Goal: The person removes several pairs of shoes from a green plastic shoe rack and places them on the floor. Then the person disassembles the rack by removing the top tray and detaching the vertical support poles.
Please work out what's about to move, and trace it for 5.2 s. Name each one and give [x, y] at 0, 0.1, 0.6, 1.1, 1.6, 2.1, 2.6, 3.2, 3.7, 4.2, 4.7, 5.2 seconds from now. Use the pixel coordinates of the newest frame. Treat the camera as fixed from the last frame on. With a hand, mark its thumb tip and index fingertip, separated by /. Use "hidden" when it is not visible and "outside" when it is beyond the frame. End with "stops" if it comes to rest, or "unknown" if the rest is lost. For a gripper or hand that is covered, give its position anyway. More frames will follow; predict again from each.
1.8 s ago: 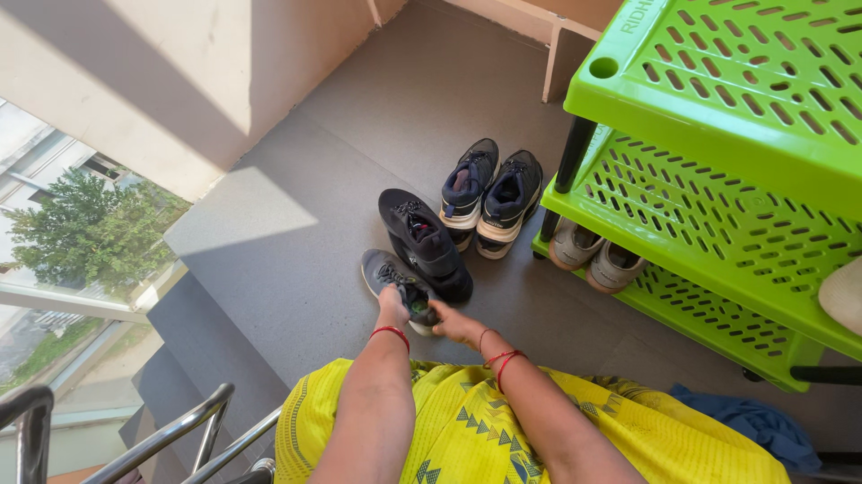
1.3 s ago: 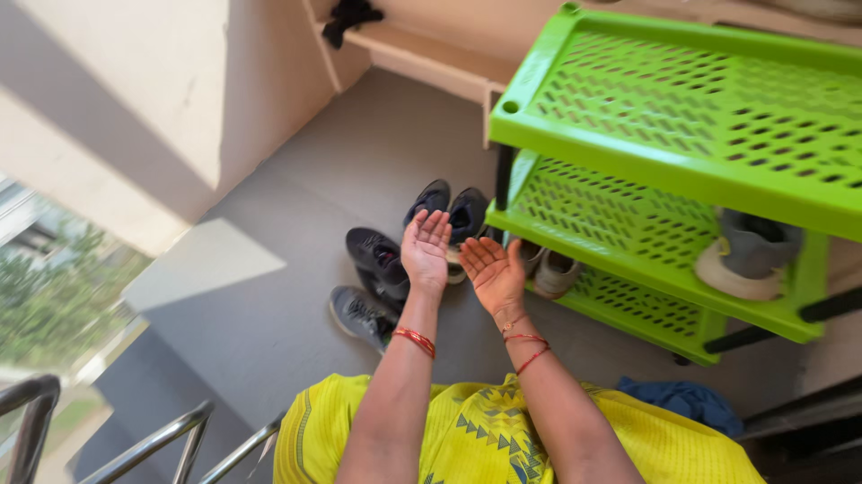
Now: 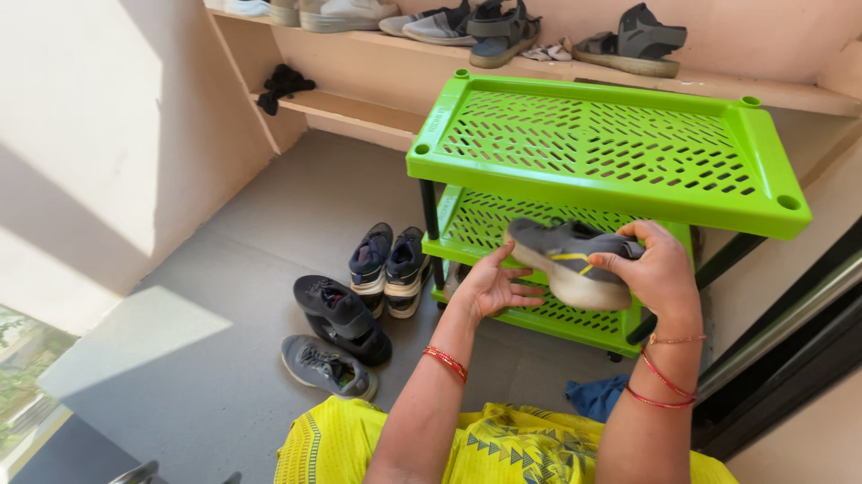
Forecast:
grey running sneaker: [572, 261] [554, 266] [360, 274] [334, 336] [350, 343] [326, 342] stops
light grey lace-up shoe: [467, 271] [467, 271] [467, 271] [467, 271] [467, 271] [466, 272] [461, 277] [422, 295] [369, 257] [368, 247] [358, 259] [358, 259]
left hand: [511, 240]/[525, 255] [495, 237]/[508, 247] [322, 256]/[335, 262] [312, 335]/[338, 344] [347, 311]/[323, 312] [434, 295]/[423, 288] [445, 285]/[450, 297] [423, 289]/[418, 289] [357, 279]/[349, 270] [349, 268]/[337, 266] [444, 288]/[442, 274] [477, 287]/[472, 292]
right hand: [591, 260]/[619, 240] [572, 265]/[598, 239] [376, 292]/[386, 262] [353, 354]/[348, 344] [397, 311]/[392, 309] [459, 291]/[460, 275] [453, 292]/[458, 294] [435, 288]/[449, 285] [366, 283]/[391, 272] [370, 284]/[388, 274] [469, 295]/[474, 288] [484, 306]/[498, 303]

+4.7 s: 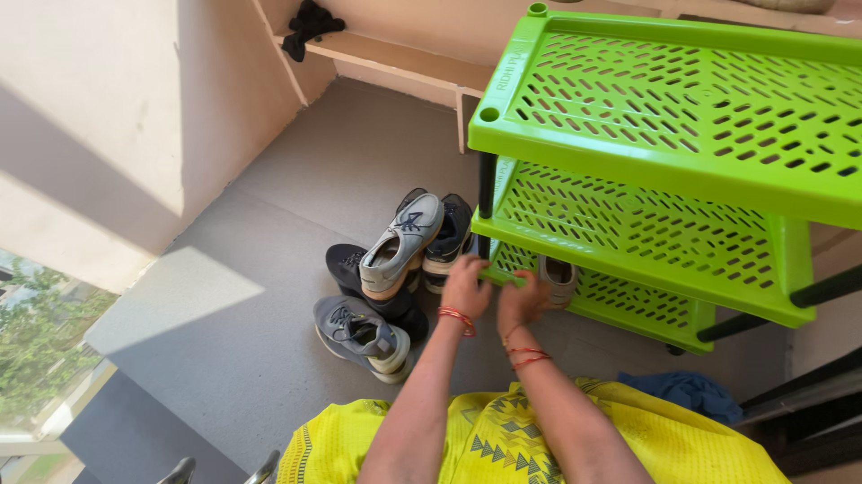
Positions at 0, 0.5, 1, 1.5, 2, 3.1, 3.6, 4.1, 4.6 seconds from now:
light grey lace-up shoe: [556, 281] [548, 278] [492, 306] [455, 331] [451, 324] [441, 320] stops
green perforated plastic tray: [703, 108] [703, 108] [703, 108] [703, 108] [703, 108] [672, 120] [698, 130] [719, 138] [732, 125]
left hand: [488, 278]/[486, 261] [522, 274]/[515, 278] [490, 305]/[482, 305] [454, 348]/[443, 343] [448, 338]/[444, 332] [471, 175]/[464, 144] [491, 181]/[493, 168] [507, 197]/[507, 171] [526, 182]/[523, 157]
right hand: [512, 282]/[518, 275] [531, 298]/[546, 294] [496, 309]/[500, 309] [446, 353]/[463, 328] [433, 356]/[449, 317] [626, 200]/[631, 156] [648, 214]/[658, 164] [515, 197]/[477, 146] [530, 188]/[489, 144]

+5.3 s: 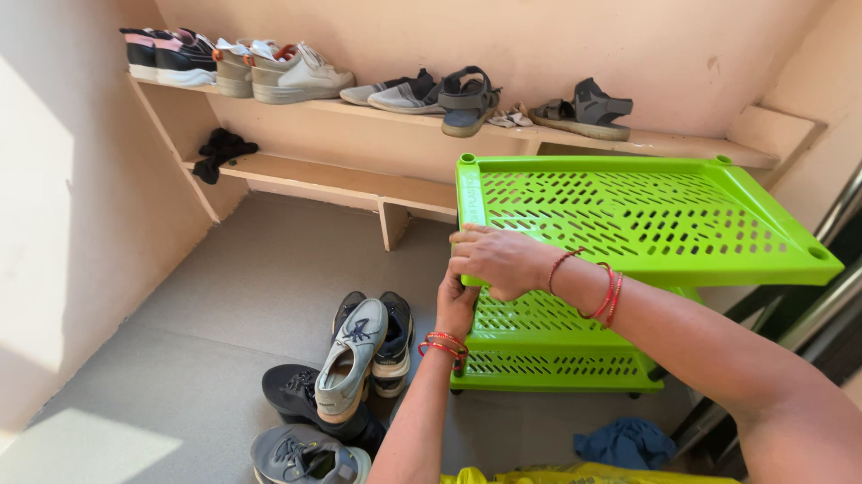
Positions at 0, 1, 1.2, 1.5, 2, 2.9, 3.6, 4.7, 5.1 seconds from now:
green perforated plastic tray: [620, 218] [612, 215] [615, 216] [609, 217] [614, 221] [571, 222] [532, 216] [513, 236] [519, 239]
left hand: [481, 277]/[476, 259] [497, 297]/[486, 277] [498, 298]/[484, 274] [497, 302]/[483, 278] [504, 309]/[495, 289] [448, 270]/[450, 261] [710, 336]/[679, 290] [719, 313]/[705, 292] [669, 328]/[654, 296]
right hand: [492, 283]/[463, 271] [470, 290]/[470, 286] [473, 294]/[470, 287] [482, 289]/[478, 285] [481, 294]/[479, 289] [717, 281]/[742, 227] [770, 248]/[740, 258] [731, 221]/[707, 251] [708, 181]/[681, 192]

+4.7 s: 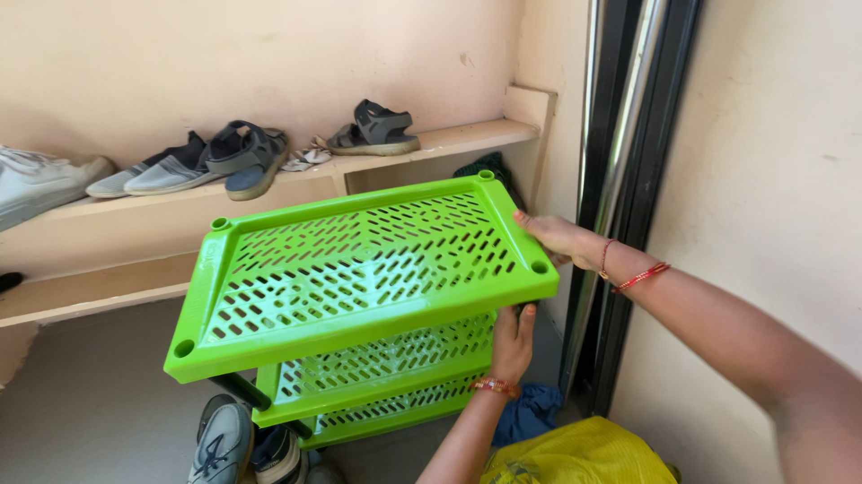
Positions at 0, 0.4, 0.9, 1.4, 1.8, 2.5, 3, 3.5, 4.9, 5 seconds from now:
green perforated plastic tray: [364, 273] [372, 269] [378, 267] [392, 252] [382, 257] [389, 256] [394, 261] [391, 276] [394, 262] [396, 262]
left hand: [533, 306]/[522, 286] [506, 331]/[488, 301] [515, 368]/[501, 325] [430, 382]/[437, 358] [185, 364]/[214, 355] [213, 340]/[241, 343] [239, 352]/[247, 350] [232, 290]/[244, 282] [244, 249]/[258, 246] [239, 250]/[254, 249]
right hand: [519, 214]/[515, 244] [498, 177]/[483, 191] [498, 173]/[491, 183] [492, 170]/[500, 180] [284, 197]/[300, 189] [220, 220]/[244, 223] [222, 219]/[238, 221] [197, 251]/[216, 249] [201, 242]/[211, 240] [204, 235]/[211, 231]

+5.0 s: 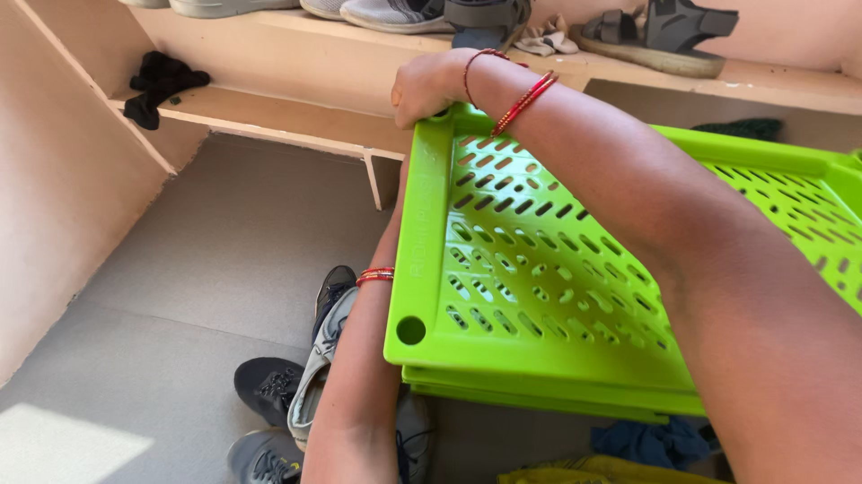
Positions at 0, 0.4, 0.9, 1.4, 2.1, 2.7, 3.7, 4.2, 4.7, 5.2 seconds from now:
green perforated plastic tray: [636, 249] [666, 262] [635, 264] [672, 266] [659, 273] [622, 252] [720, 225] [853, 346] outside hidden
left hand: [439, 154]/[452, 157] [403, 208]/[418, 206] [403, 295]/[409, 274] [378, 283]/[395, 270] [380, 287]/[394, 274] [366, 276]/[384, 268] [382, 287]/[405, 249] [326, 343]/[349, 293] [372, 438]/[361, 412] [597, 445]/[598, 410]
right hand: [417, 123]/[422, 120] [529, 170]/[525, 114] outside outside outside [835, 278]/[804, 265] outside outside outside outside

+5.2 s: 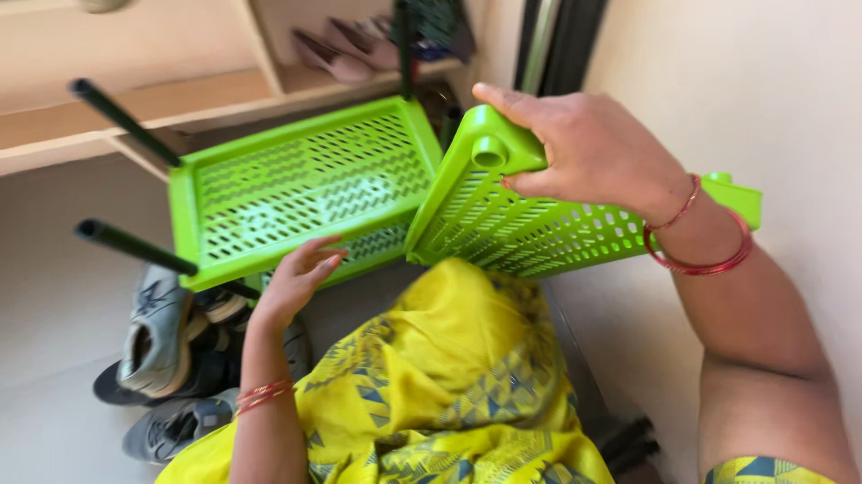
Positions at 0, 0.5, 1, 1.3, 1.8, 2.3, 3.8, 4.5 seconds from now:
green perforated plastic tray: [559, 215] [620, 243] [611, 263] [609, 251] stops
black support pole: [450, 128] [450, 128] [450, 128] [450, 128] [445, 147] [452, 145] [452, 139] [448, 138]
left hand: [335, 261]/[338, 240] [455, 231]/[462, 217] [398, 218]/[403, 207] [356, 226]/[359, 215] [407, 236]/[405, 208] [420, 218]/[431, 187] stops
right hand: [507, 187]/[477, 81] [606, 179]/[614, 121] [603, 191]/[602, 144] [587, 168]/[577, 134] [434, 150]/[440, 153] [437, 152]/[445, 164] [438, 141]/[447, 152] [437, 141]/[446, 150]

